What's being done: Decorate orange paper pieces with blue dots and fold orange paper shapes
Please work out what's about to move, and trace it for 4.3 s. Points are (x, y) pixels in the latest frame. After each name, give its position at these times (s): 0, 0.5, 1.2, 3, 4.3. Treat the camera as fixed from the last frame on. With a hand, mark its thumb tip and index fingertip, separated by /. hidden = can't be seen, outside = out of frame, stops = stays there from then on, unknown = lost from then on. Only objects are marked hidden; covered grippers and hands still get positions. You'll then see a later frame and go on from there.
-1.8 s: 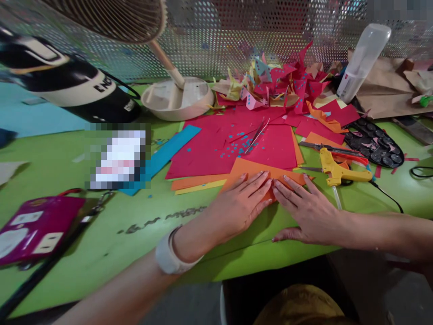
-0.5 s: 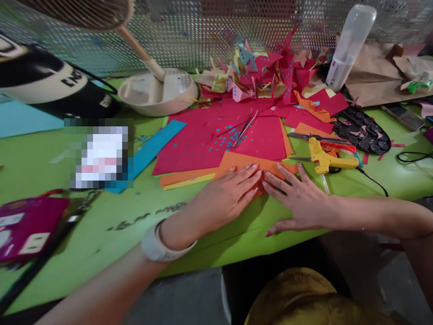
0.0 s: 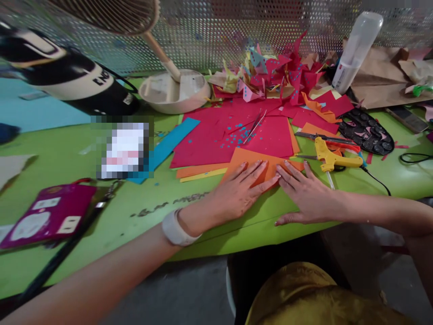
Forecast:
folded orange paper sheet: (259, 169) (257, 168) (262, 170) (248, 142) (274, 186)
left hand: (255, 192)/(278, 178) (256, 188)/(279, 178) (243, 200)/(265, 191) (229, 179)/(213, 141) (244, 205)/(248, 204)
right hand: (275, 229)/(273, 180) (283, 219)/(279, 172) (293, 199)/(292, 161) (290, 148)/(298, 141) (290, 199)/(288, 193)

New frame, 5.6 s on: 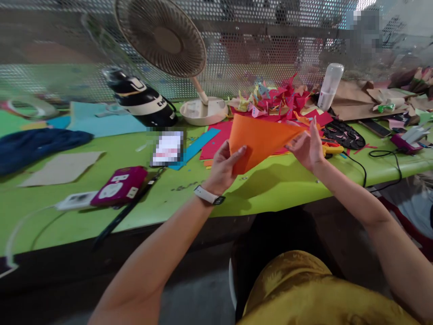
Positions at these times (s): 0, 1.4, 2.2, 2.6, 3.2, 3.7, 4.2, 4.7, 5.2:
folded orange paper sheet: (259, 140) (266, 160) (267, 161) (267, 161) (267, 162) (266, 162) (267, 163) stops
left hand: (245, 148)/(243, 140) (263, 149)/(259, 140) (264, 150)/(259, 151) (265, 151)/(259, 153) (265, 152)/(260, 153) (264, 152)/(260, 153) (265, 155)/(258, 158) (265, 157)/(259, 160) (264, 158)/(257, 162)

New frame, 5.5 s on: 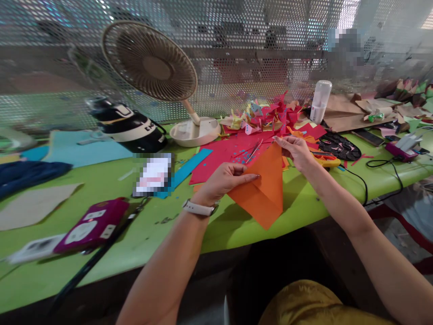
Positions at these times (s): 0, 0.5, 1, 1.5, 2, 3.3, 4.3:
left hand: (260, 178)/(251, 182) (260, 178)/(251, 182) (260, 177)/(247, 182) (259, 175)/(241, 180) (259, 176)/(245, 180) (259, 176)/(240, 182) (258, 171)/(248, 175)
right hand: (275, 139)/(278, 145) (276, 138)/(277, 143) (286, 125)/(283, 135) (274, 140)/(277, 145) (274, 140)/(279, 144) (274, 140)/(278, 141) (268, 147)/(271, 148)

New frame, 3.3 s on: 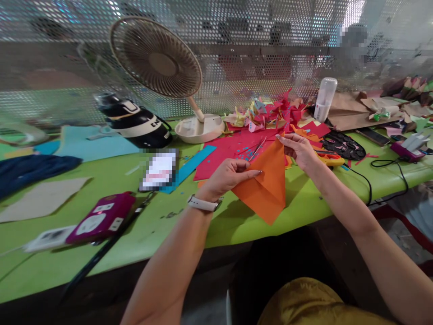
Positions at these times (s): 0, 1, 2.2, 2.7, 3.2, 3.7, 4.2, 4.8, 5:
folded orange paper sheet: (267, 182) (267, 176) (266, 169) (267, 172) (263, 164) (252, 156) (246, 151) (240, 144) (242, 144)
left hand: (263, 174)/(244, 179) (261, 169)/(252, 172) (261, 165)/(254, 166) (261, 166)/(253, 169) (256, 161)/(250, 161) (246, 153)/(239, 156) (239, 149)/(234, 152) (232, 144)/(229, 145) (232, 144)/(228, 145)
right hand: (278, 138)/(282, 138) (272, 144)/(274, 146) (265, 149)/(269, 152) (271, 139)/(275, 148) (266, 147)/(275, 156) (267, 147)/(275, 157) (264, 159)/(272, 162) (270, 145)/(270, 150) (271, 147)/(274, 149)

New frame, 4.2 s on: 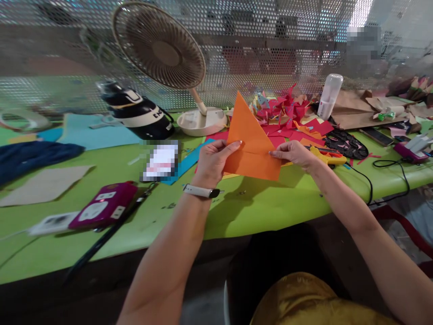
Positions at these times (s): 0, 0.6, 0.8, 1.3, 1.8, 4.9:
folded orange paper sheet: (248, 145) (243, 138) (245, 138) (243, 132) (261, 129) (269, 184)
left hand: (241, 143)/(236, 146) (235, 138)/(231, 139) (235, 138)/(231, 139) (235, 134)/(232, 135) (237, 141)/(224, 125) unknown
right hand: (266, 154)/(274, 158) (273, 140)/(273, 146) (273, 143)/(276, 145) (269, 139)/(275, 140) (286, 133)/(284, 137) (261, 190)/(240, 182)

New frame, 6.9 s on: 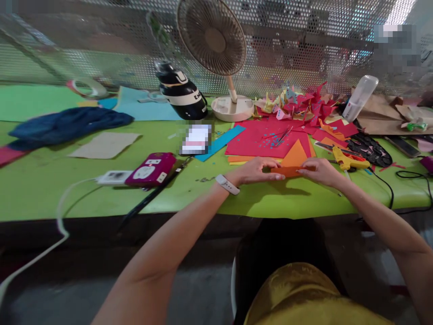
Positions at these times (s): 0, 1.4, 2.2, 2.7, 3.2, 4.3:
left hand: (285, 177)/(282, 175) (279, 177)/(271, 178) (277, 167)/(270, 169) (284, 173)/(288, 164) (288, 185)/(294, 168) (279, 172)/(287, 166)
right hand: (297, 171)/(300, 175) (303, 175)/(305, 176) (301, 161)/(303, 163) stops

